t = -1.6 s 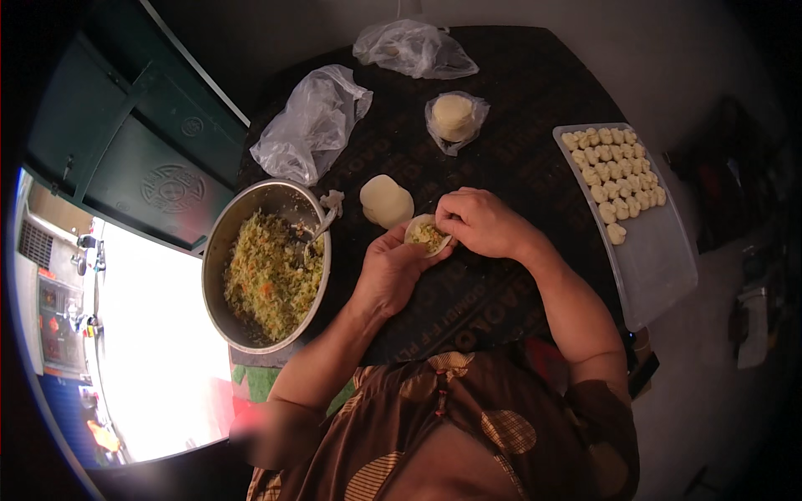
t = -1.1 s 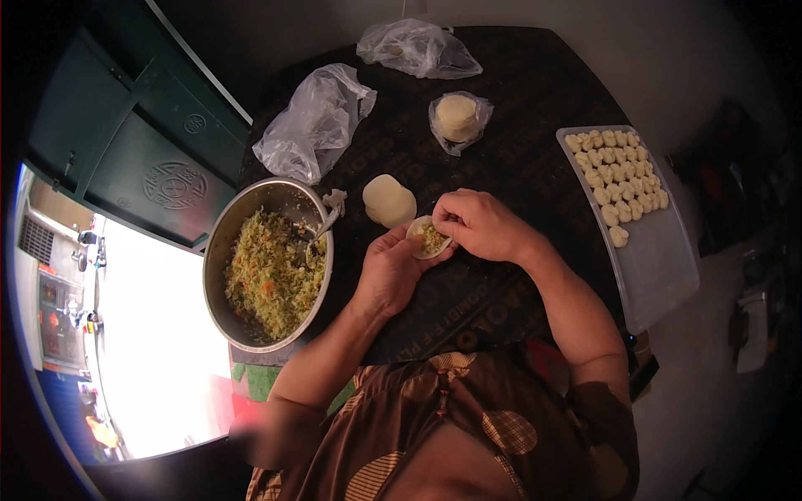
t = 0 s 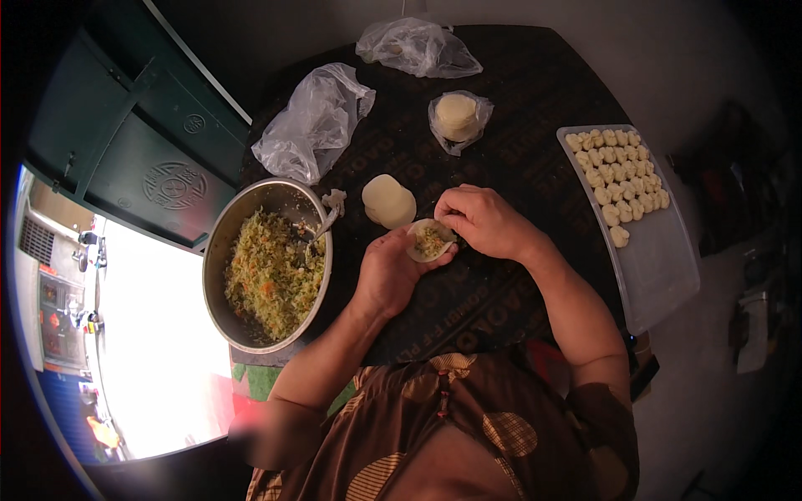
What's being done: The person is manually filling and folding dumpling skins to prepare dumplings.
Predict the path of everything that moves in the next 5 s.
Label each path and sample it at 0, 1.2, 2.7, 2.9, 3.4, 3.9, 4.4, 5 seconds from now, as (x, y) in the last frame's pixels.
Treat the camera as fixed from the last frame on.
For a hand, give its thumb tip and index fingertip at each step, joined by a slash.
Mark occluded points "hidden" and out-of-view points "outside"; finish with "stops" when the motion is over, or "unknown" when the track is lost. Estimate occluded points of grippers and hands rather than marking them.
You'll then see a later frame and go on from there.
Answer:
left hand: (409, 231)/(435, 227) (413, 230)/(433, 231) (425, 246)/(437, 228) (419, 242)/(434, 226) unknown
right hand: (443, 217)/(444, 215) (448, 236)/(452, 231) (436, 242)/(440, 231) (436, 240)/(440, 231) (431, 238)/(437, 229) (430, 237)/(426, 229) (436, 228)/(433, 219) (434, 226)/(429, 220)

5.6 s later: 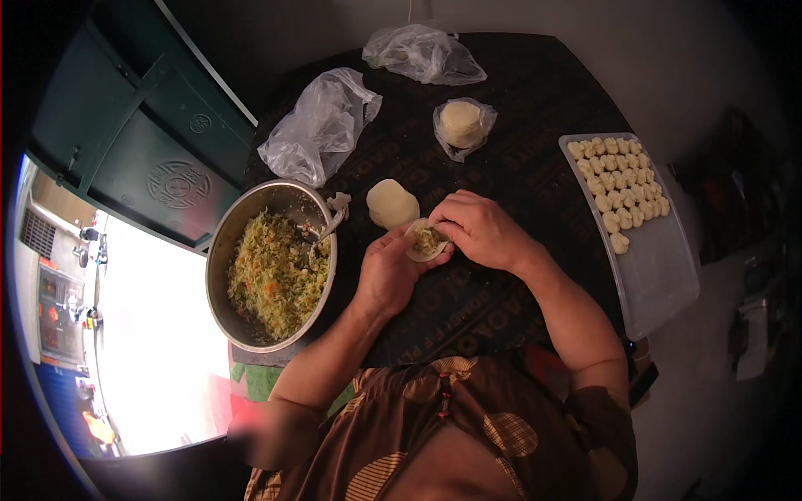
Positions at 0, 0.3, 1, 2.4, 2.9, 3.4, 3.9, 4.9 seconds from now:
left hand: (409, 232)/(431, 223) (410, 232)/(429, 222) (405, 227)/(426, 219) (416, 234)/(435, 226) (418, 236)/(436, 228) (417, 243)/(433, 223) (422, 249)/(434, 225) (422, 249)/(435, 226)
right hand: (441, 225)/(437, 221) (441, 224)/(439, 220) (454, 224)/(458, 224) (443, 233)/(447, 234) (442, 228)/(447, 226) (443, 236)/(449, 232) (439, 246)/(449, 236) (440, 248)/(450, 236)

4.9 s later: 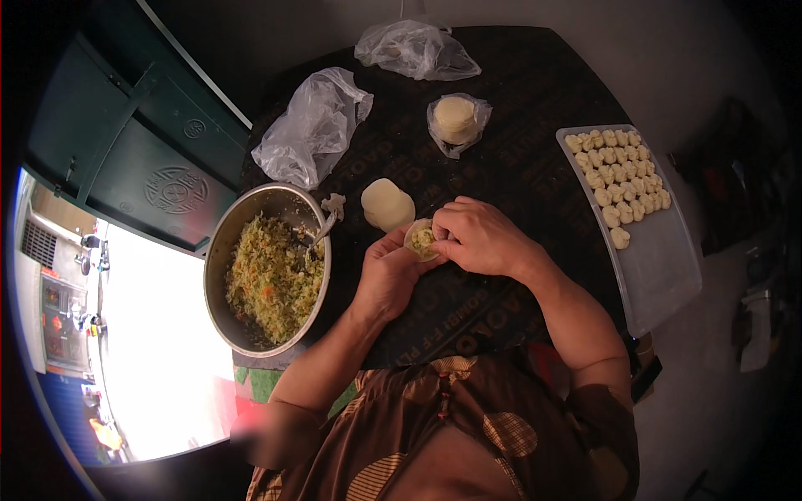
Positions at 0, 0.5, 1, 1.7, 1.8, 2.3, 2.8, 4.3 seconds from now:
dumpling wrapper with vegetable filling: (422, 239) (423, 240) (424, 240) (413, 226) (413, 226) (416, 233) (412, 232) (412, 241)
left hand: (418, 249)/(431, 225) (415, 250)/(430, 225) (414, 246)/(433, 227) (393, 221)/(413, 212) (397, 222)/(414, 212) (407, 225)/(420, 218) (405, 222)/(416, 216) (413, 232)/(416, 227)
right hand: (436, 247)/(446, 235) (437, 248)/(445, 236) (436, 239)/(444, 233) (441, 226)/(439, 222) (438, 226)/(435, 221) (431, 227)/(430, 220) (432, 228)/(433, 221) (427, 233)/(434, 226)

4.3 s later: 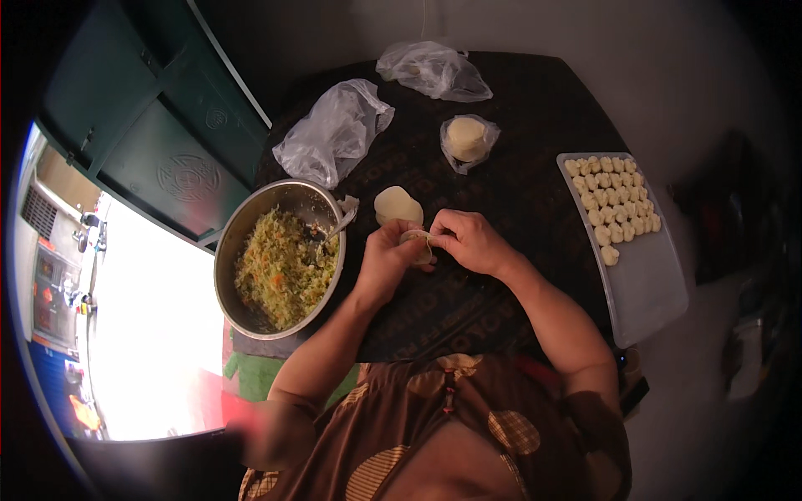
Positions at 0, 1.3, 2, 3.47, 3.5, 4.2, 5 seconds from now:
left hand: (420, 237)/(422, 233) (410, 234)/(416, 231) (419, 244)/(422, 243) (417, 238)/(423, 238) (417, 238)/(423, 239) (405, 231)/(414, 231) (404, 231)/(411, 228)

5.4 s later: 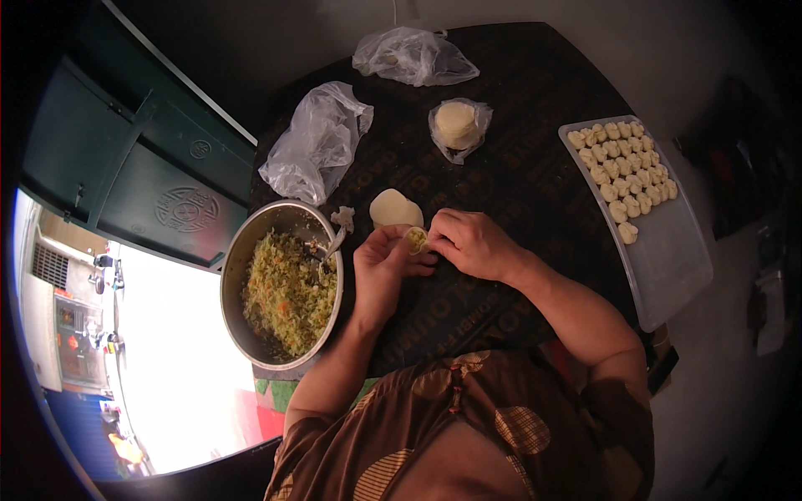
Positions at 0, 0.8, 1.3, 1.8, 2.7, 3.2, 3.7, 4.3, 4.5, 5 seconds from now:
left hand: (406, 236)/(412, 231) (414, 242)/(419, 241) (415, 245)/(416, 239) (416, 246)/(417, 240) (416, 245)/(417, 238) (419, 250)/(419, 240) (405, 239)/(410, 233) (416, 245)/(420, 243) (416, 249)/(420, 242) (408, 244)/(409, 241)

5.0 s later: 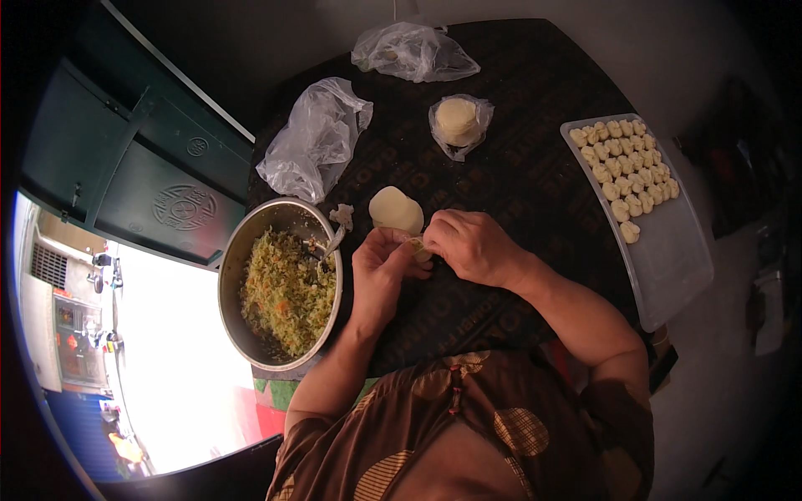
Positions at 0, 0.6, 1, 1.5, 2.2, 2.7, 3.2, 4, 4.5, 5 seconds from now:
left hand: (408, 242)/(409, 240) (412, 242)/(410, 241) (419, 250)/(417, 246) (413, 244)/(411, 237) (417, 248)/(416, 243) (420, 246)/(419, 224) (416, 245)/(425, 230) (413, 243)/(421, 230) (413, 241)/(427, 236) (417, 245)/(429, 229)

